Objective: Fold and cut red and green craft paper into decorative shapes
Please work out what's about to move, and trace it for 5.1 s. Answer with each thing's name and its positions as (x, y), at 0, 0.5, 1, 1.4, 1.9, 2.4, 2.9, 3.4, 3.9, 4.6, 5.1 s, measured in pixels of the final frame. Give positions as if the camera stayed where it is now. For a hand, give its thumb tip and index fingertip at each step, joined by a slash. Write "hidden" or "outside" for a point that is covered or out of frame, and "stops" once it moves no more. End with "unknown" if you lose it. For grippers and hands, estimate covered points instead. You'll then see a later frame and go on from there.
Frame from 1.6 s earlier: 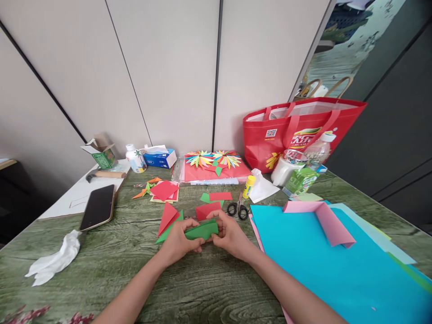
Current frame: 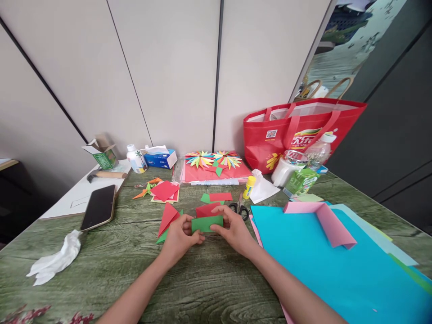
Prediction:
green craft paper: (207, 224) (217, 209) (213, 210) stops
green craft paper: (163, 237) (163, 237) (184, 226) (191, 228) (204, 230) (212, 237) (207, 235) (204, 234) (203, 229) (200, 222) (206, 218)
left hand: (203, 232)/(195, 224) (186, 218)/(181, 215) (189, 225)/(183, 212) (180, 228)/(183, 215) (195, 241)/(202, 232) (202, 234)/(204, 218) (204, 227)/(206, 224) (202, 230)/(203, 226) (202, 229)/(202, 226) (197, 223)/(197, 221) (195, 220)/(198, 208)
right hand: (213, 227)/(212, 215) (223, 213)/(221, 206) (220, 215)/(220, 199) (223, 213)/(220, 206) (213, 236)/(199, 218) (207, 235)/(198, 227) (210, 233)/(205, 227) (212, 227)/(210, 227) (219, 210)/(214, 215) (219, 213)/(218, 210) (211, 222)/(213, 227)

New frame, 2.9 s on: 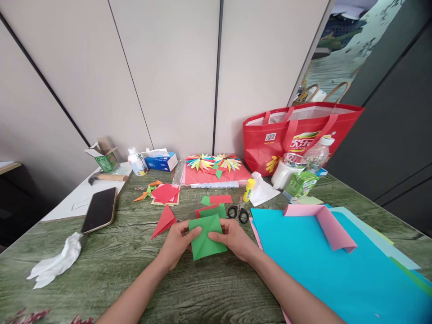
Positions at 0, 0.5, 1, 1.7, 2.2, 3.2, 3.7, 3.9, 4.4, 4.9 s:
green craft paper: (207, 237) (204, 236) (203, 231) (200, 224) (206, 220) (205, 223) (204, 227) stops
left hand: (204, 230)/(206, 227) (202, 232)/(204, 229) (202, 231)/(203, 228) (197, 225)/(197, 224) (195, 222)/(198, 211) (201, 225)/(195, 209) (201, 225)/(203, 225) (199, 223)/(203, 224) stops
right hand: (210, 236)/(205, 230) (212, 229)/(210, 230) (219, 213)/(214, 217) (219, 215)/(218, 212) (211, 224)/(213, 230) (211, 226)/(214, 220) (208, 230)/(208, 221) stops

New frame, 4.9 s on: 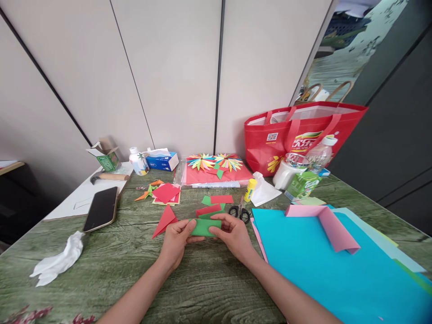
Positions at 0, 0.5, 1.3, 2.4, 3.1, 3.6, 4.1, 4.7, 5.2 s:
left hand: (199, 222)/(204, 225) (198, 222)/(203, 225) (198, 223)/(203, 224) (199, 224)/(203, 229) (197, 221)/(201, 225) (196, 222)/(199, 225) (210, 237)/(202, 221) stops
right hand: (209, 229)/(210, 221) (209, 228)/(212, 226) (210, 228)/(214, 224) (210, 237)/(209, 231) (212, 234)/(216, 218) (211, 235)/(211, 215) (210, 233)/(212, 229) (210, 234)/(209, 226) (212, 232)/(206, 221)

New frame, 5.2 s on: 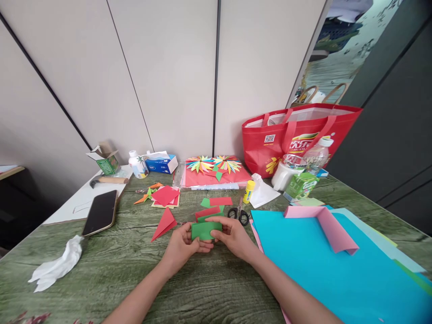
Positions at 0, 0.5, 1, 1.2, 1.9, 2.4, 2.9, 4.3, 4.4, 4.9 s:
green craft paper: (206, 231) (208, 227) (220, 208) (216, 209) (212, 198) stops
red craft paper: (164, 224) (164, 224) (164, 224) (163, 222) (174, 214) (198, 238) (196, 236) (206, 229) stops
left hand: (208, 237)/(203, 230) (208, 239)/(200, 223) (182, 223)/(178, 211) (173, 228)/(177, 207) (174, 219)/(170, 203) (200, 232)/(192, 210) (200, 229)/(200, 223) (202, 229)/(205, 229) stops
right hand: (211, 234)/(205, 224) (214, 230)/(214, 217) (227, 210)/(232, 204) (224, 212)/(223, 208) (211, 232)/(206, 226) (217, 240)/(201, 234) (204, 259)/(198, 238) (209, 231)/(211, 225) stops

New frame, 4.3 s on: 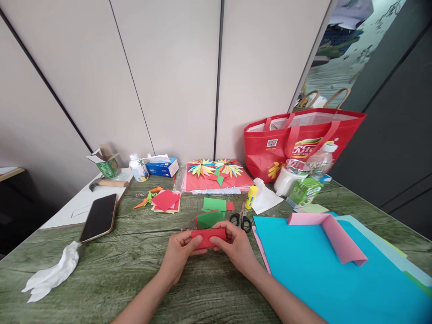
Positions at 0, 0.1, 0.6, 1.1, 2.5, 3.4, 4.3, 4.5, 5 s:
left hand: (204, 237)/(207, 237) (204, 237)/(207, 236) (204, 237)/(208, 234) (203, 236)/(208, 235) (206, 239)/(204, 232) (210, 247)/(207, 233) (208, 247)/(208, 235) (207, 245)/(206, 233) (205, 242)/(203, 229)
right hand: (211, 239)/(213, 232) (211, 239)/(213, 231) (211, 239)/(213, 233) (210, 238)/(212, 233) (210, 239)/(212, 237) (209, 241)/(211, 236) (211, 254)/(212, 232) (214, 252)/(212, 230) (219, 245)/(214, 226)

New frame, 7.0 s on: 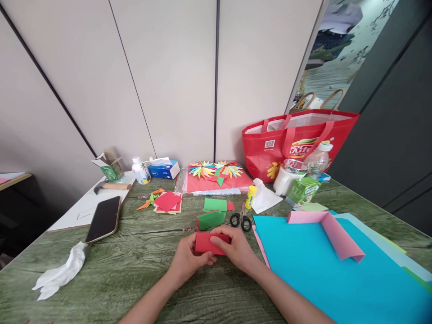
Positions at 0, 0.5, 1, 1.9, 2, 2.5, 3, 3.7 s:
red craft paper: (211, 243) (212, 241) (216, 238) (217, 241) (220, 239) (212, 235) (207, 235) (195, 227)
left hand: (217, 254)/(212, 242) (213, 247)/(212, 242) (212, 244)/(210, 239) (212, 251)/(220, 240) (212, 251)/(220, 240) (200, 229)/(210, 239) (204, 234)/(210, 226) (193, 228)/(198, 232)
right hand: (212, 238)/(209, 239) (213, 235)/(209, 236) (216, 233)/(213, 233) (215, 231)/(215, 239) (216, 231)/(216, 237) (220, 226)/(220, 220) (234, 220)/(230, 216) (235, 223)/(237, 224)

